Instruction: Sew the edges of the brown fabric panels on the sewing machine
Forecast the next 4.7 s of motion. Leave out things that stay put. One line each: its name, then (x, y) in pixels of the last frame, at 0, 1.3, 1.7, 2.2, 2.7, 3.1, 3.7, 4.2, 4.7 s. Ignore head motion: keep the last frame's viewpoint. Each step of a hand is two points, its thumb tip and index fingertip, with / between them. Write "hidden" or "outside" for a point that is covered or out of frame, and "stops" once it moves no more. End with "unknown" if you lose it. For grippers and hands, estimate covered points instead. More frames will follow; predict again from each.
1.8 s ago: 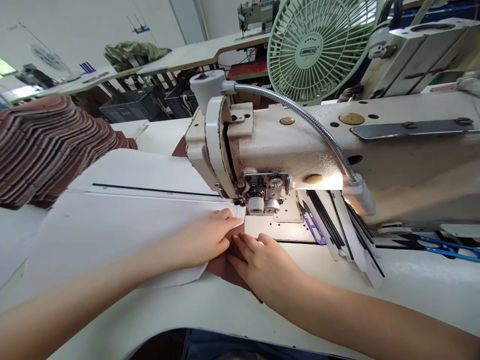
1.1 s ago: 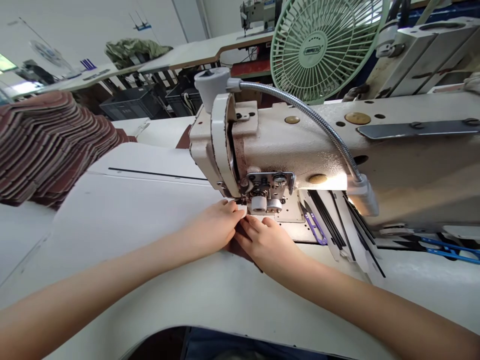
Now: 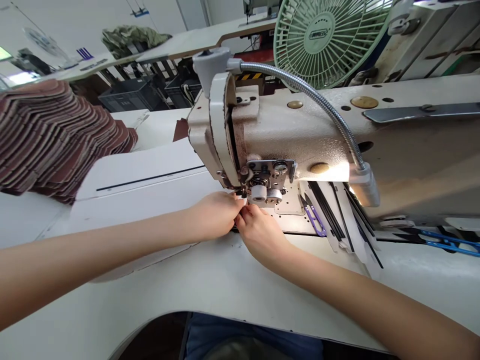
brown fabric panel with white backing: (154, 200) (159, 205) (161, 207) (162, 201) (163, 196) (166, 195) (169, 195) (181, 205) (107, 330)
left hand: (230, 213)/(240, 210) (228, 218)/(241, 216) (228, 217)/(242, 216) (232, 210)/(241, 212) (236, 212)/(245, 209) (236, 208)/(240, 211) (237, 214)/(239, 214) (204, 189)/(205, 175) (149, 240)/(161, 213)
right hand: (247, 224)/(238, 221) (247, 222)/(242, 223) (248, 220)/(242, 222) (253, 214)/(245, 210) (254, 217)/(241, 211) (253, 217)/(242, 211) (248, 225)/(235, 220) (246, 228)/(233, 228) (225, 241)/(200, 237)

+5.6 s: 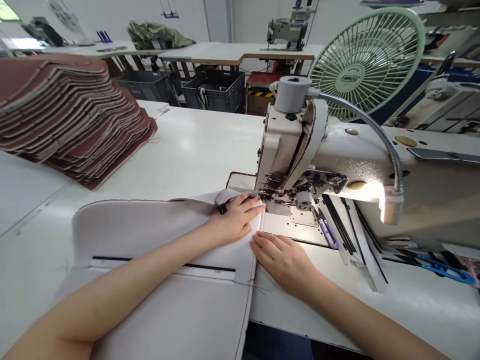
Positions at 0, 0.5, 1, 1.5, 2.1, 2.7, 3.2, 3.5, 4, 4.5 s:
brown fabric panel with white backing: (165, 275) (169, 250) (223, 212) (189, 242) (170, 264) (191, 248) (188, 250) (184, 254) (180, 262) (179, 264)
left hand: (246, 219)/(263, 208) (242, 248)/(265, 252) (265, 250)/(260, 243) (260, 244)/(260, 240) (249, 233)/(244, 234) (253, 235)/(248, 239) (253, 228)/(261, 219) (251, 221)/(260, 213) (252, 219)/(261, 211) (250, 226)/(262, 223)
right hand: (264, 251)/(251, 245) (337, 219)/(335, 203) (402, 276)/(379, 233) outside (261, 261)/(250, 249) (259, 255)/(251, 243) (261, 255)/(252, 245) (263, 257)/(253, 246) (264, 255)/(255, 245) (266, 253)/(256, 247)

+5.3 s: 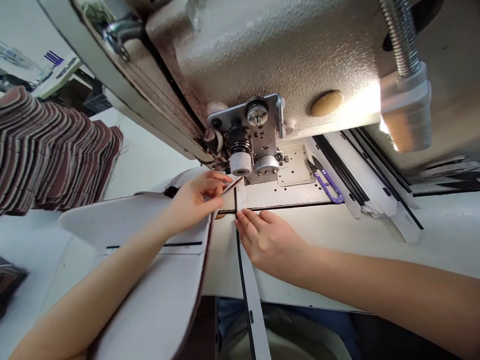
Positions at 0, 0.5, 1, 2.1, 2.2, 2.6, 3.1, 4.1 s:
brown fabric panel with white backing: (150, 255) (144, 258) (140, 261) (145, 270) (147, 267) (151, 271) (154, 273) (151, 277)
left hand: (224, 198)/(212, 205) (226, 205)/(216, 211) (214, 191)/(207, 195) (233, 204)/(234, 206) (231, 198)/(238, 191) (230, 199)/(242, 186) stops
right hand: (246, 234)/(237, 221) (246, 231)/(236, 222) (247, 230)/(237, 221) (248, 229)/(243, 226) (247, 230)/(243, 226) (247, 234)/(242, 230) (246, 237)/(240, 231) (247, 232)/(244, 230)

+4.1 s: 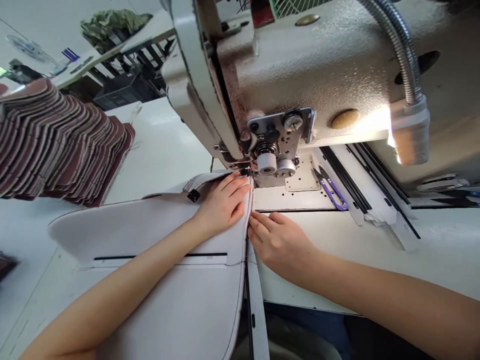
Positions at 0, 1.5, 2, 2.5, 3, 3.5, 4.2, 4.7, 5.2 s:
brown fabric panel with white backing: (159, 268) (152, 269) (140, 276) (139, 271) (144, 254) (145, 269) (158, 251) (164, 226) (161, 212)
long white strip with black edge: (253, 282) (253, 279) (257, 282) (256, 286) (243, 285) (244, 294) (253, 286) (247, 267) (248, 254)
left hand: (241, 200)/(251, 188) (238, 200)/(250, 190) (248, 323)/(243, 333) (213, 311)/(243, 258) (221, 292)/(222, 286) (234, 287)/(235, 299) (246, 257)/(242, 272) (245, 228)/(241, 242) (249, 212)/(247, 216)
right hand: (254, 231)/(250, 230) (253, 229)/(249, 225) (257, 227)/(248, 218) (258, 235)/(246, 221) (253, 278)/(248, 275) (252, 282)/(250, 280) (259, 256)/(256, 258) (250, 258)/(242, 240) (252, 246)/(246, 233)

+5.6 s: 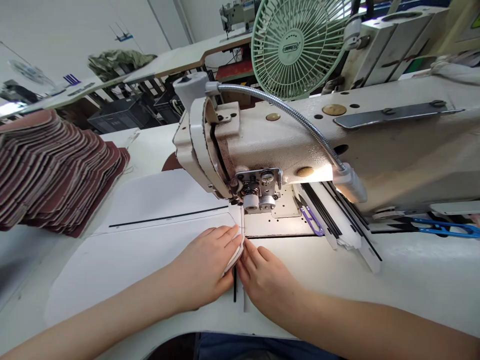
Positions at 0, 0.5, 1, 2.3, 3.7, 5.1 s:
brown fabric panel with white backing: (154, 233) (151, 222) (149, 212) (147, 217) (156, 214) (162, 209)
long white strip with black edge: (239, 275) (238, 261) (237, 257) hidden hidden hidden
left hand: (230, 265)/(243, 241) (232, 247)/(241, 228) (229, 231)/(234, 231) (233, 218)/(238, 218) (231, 222)/(239, 223) (236, 225)/(242, 219)
right hand: (240, 273)/(234, 255) (245, 267)/(240, 256) (243, 252)/(236, 244) (245, 237)/(240, 240) (241, 236)/(233, 226) (241, 237)/(231, 236)

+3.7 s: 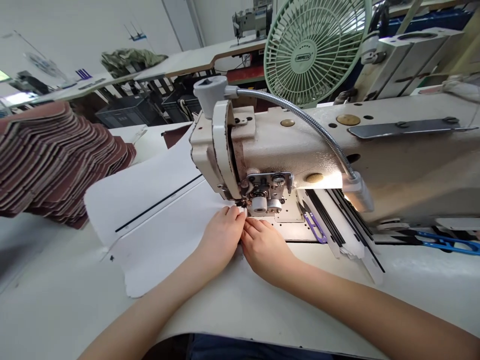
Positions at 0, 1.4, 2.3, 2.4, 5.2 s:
brown fabric panel with white backing: (161, 210) (166, 206) (158, 219) (135, 253) outside
left hand: (234, 223)/(241, 224) (238, 226)/(244, 220) (122, 256)/(136, 244) (81, 302)/(101, 286) unknown
right hand: (243, 237)/(235, 227) (244, 239)/(234, 237) (243, 242)/(235, 241) (242, 245)/(234, 245) outside

